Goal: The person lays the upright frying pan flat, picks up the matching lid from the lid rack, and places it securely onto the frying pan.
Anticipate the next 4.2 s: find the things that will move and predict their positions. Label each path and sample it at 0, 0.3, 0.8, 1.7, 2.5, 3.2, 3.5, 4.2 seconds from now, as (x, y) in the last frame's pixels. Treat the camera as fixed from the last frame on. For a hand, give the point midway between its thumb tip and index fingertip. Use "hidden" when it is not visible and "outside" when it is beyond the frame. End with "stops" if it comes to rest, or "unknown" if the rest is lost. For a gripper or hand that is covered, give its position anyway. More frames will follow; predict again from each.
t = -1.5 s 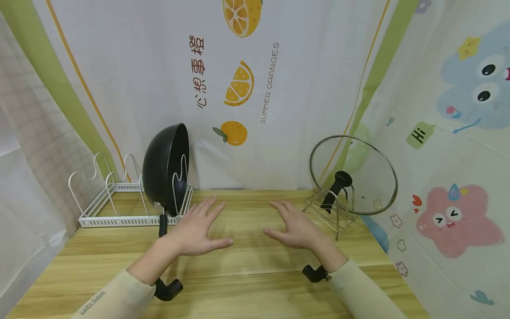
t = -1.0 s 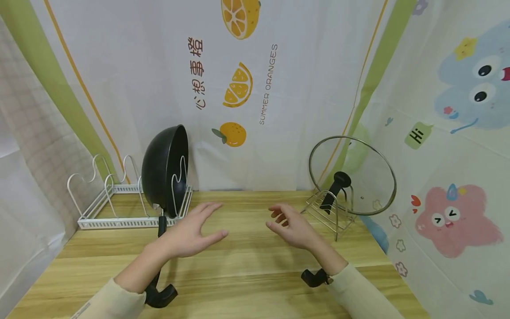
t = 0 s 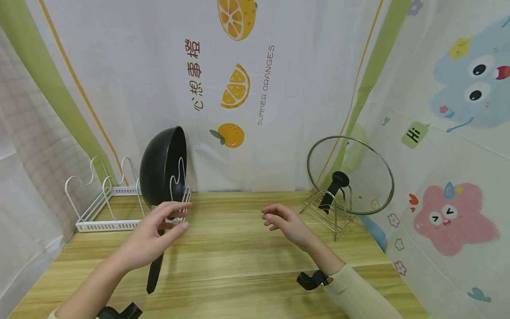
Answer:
left hand: (186, 215) (170, 218) (143, 222) (146, 235) (163, 255) stops
right hand: (260, 214) (256, 214) (243, 214) (208, 222) (179, 225) (155, 227) (150, 226) (147, 222)

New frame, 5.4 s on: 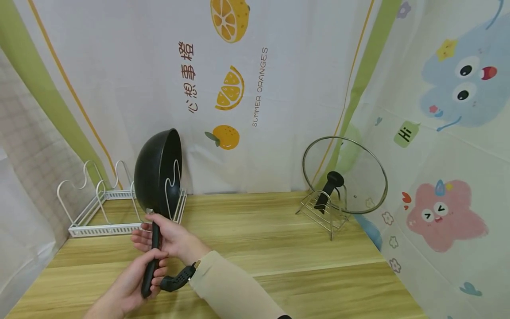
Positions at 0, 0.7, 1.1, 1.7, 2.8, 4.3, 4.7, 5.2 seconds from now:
black frying pan: (159, 177) (159, 177) (158, 177) (159, 177) (158, 176) (155, 164) (153, 161) (151, 158)

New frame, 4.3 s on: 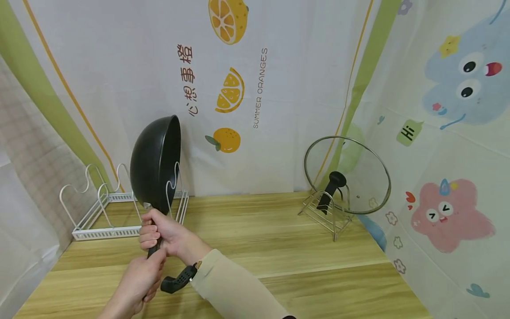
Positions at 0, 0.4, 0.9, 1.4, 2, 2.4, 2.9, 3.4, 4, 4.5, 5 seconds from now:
black frying pan: (156, 167) (154, 164) (151, 161) (148, 158) (145, 154) (144, 151) (145, 147) (144, 143) (145, 139) (149, 140) (156, 143)
right hand: (142, 223) (140, 221) (139, 220) (136, 218) (134, 217) (132, 215) (132, 213) (132, 213) (131, 211) (136, 211) (142, 214)

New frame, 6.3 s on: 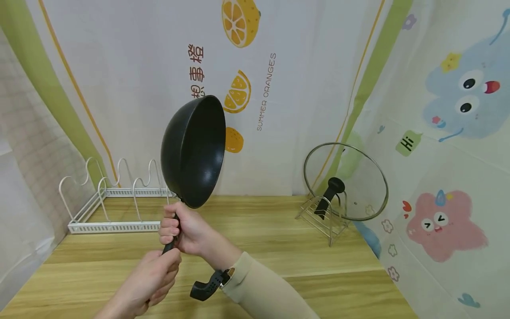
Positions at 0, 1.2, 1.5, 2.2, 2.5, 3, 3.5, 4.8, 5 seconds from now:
black frying pan: (193, 154) (208, 163) (211, 165) (218, 170) (221, 173) (227, 177) (229, 179) (232, 182) (232, 182)
left hand: (166, 269) (175, 268) (176, 268) (175, 267) (175, 267) (176, 265) (177, 263) (180, 261) (180, 261)
right hand: (165, 213) (178, 216) (179, 216) (184, 215) (187, 216) (191, 216) (193, 217) (199, 217) (199, 217)

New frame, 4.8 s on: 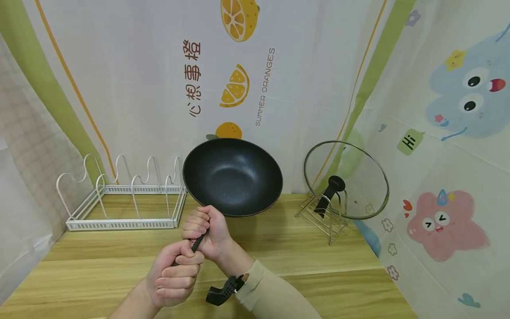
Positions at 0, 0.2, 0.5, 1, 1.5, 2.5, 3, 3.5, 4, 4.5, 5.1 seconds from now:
black frying pan: (232, 180) (232, 180) (233, 182) (235, 186) (236, 189) (237, 194) (239, 195) (239, 197) (240, 198) stops
left hand: (180, 259) (179, 259) (181, 260) (185, 261) (187, 261) (191, 265) (193, 265) stops
right hand: (198, 215) (199, 216) (200, 218) (203, 220) (205, 222) (207, 228) stops

